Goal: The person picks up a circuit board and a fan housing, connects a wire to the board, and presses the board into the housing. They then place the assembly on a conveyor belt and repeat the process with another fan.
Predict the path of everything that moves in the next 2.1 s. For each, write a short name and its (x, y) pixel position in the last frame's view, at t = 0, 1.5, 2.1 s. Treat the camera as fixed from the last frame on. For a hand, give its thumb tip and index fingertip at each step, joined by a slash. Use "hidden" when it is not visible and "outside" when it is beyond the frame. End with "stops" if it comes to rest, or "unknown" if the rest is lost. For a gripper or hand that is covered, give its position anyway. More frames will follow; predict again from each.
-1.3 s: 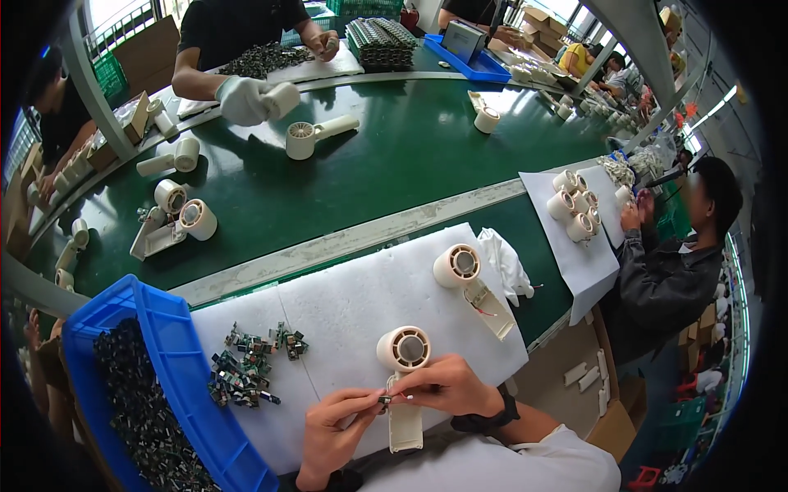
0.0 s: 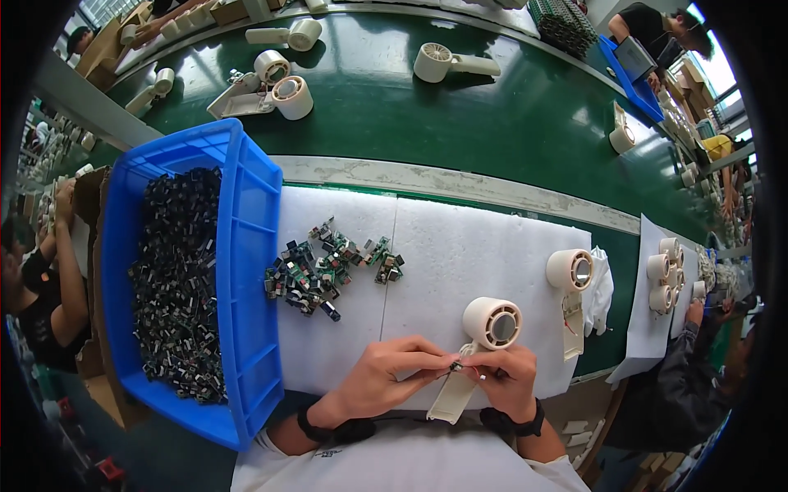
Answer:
thin fan wire with white connector: (478, 374) (446, 374) (461, 353)
left hand: (434, 372)/(455, 358) (439, 358)/(454, 340) (437, 359)/(454, 341)
right hand: (461, 368)/(464, 357) (456, 377)/(449, 369) (463, 360)/(470, 352)

